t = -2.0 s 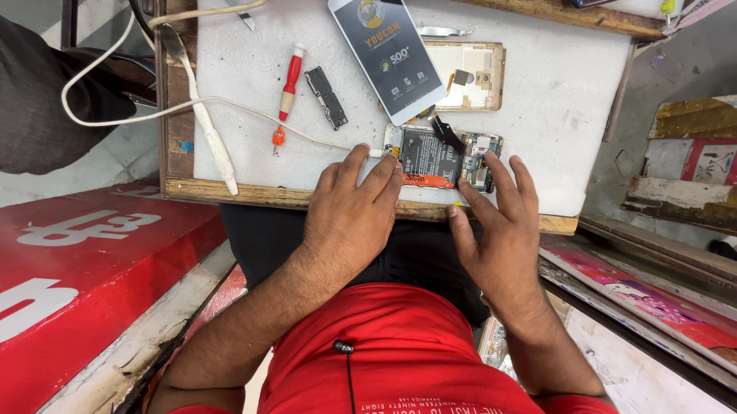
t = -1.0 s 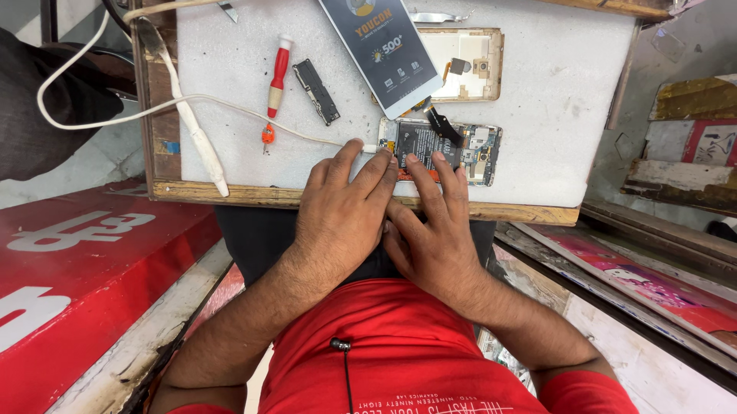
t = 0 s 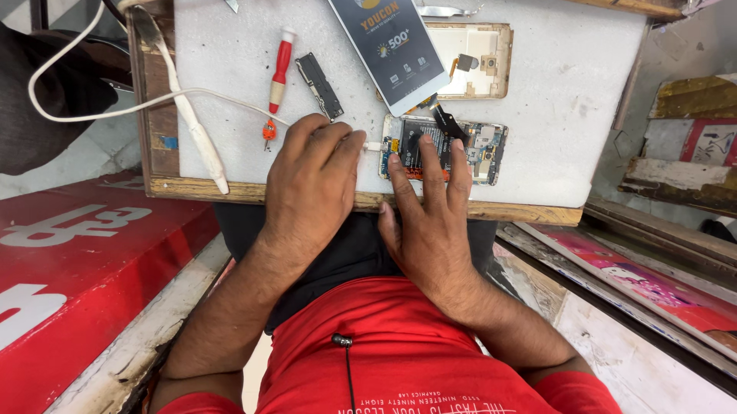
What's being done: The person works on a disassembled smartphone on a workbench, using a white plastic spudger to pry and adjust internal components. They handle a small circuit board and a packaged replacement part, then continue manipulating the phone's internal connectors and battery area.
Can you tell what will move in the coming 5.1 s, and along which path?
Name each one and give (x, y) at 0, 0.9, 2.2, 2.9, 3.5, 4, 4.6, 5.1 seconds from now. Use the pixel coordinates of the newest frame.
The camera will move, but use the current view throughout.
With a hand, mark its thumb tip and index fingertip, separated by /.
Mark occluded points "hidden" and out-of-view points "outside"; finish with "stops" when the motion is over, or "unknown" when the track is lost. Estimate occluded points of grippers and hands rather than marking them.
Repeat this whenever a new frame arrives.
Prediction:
left hand: (358, 158)/(360, 133) (362, 159)/(367, 135) (362, 172)/(368, 139) (364, 177)/(367, 138) (362, 181)/(366, 138) (364, 179)/(367, 138) (370, 162)/(371, 142) (371, 161)/(369, 140)
right hand: (386, 208)/(392, 163) (377, 215)/(392, 166) (373, 231)/(393, 168) stops

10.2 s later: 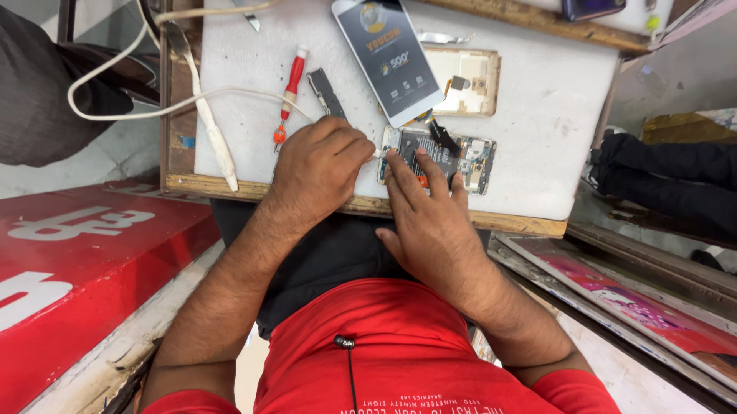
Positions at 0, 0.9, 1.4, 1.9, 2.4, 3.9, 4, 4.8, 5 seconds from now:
right hand: (381, 236)/(393, 169) (382, 238)/(392, 172) (379, 237)/(395, 174) (380, 237)/(398, 175) (378, 237)/(396, 176) (368, 248)/(374, 199) (370, 242)/(374, 194) (366, 231)/(385, 176) (367, 231)/(386, 176)

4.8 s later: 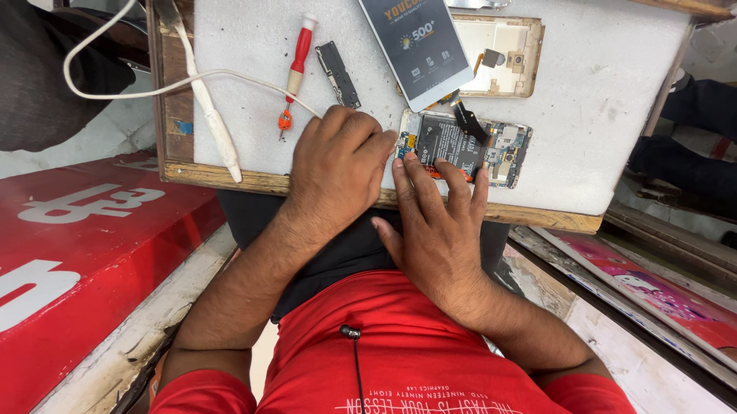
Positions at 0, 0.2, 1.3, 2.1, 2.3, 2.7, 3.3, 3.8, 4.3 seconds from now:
white charging cable: (157, 92) (157, 91) (153, 99) (157, 100) (156, 100) (156, 100) (160, 107) stops
left hand: (388, 150)/(391, 132) (385, 153)/(391, 129) (403, 142)/(382, 134) (406, 142)/(384, 131) (406, 142)/(385, 128) (389, 150)/(391, 133) (383, 151)/(389, 131) (387, 158)/(391, 129) (386, 163)/(389, 132)

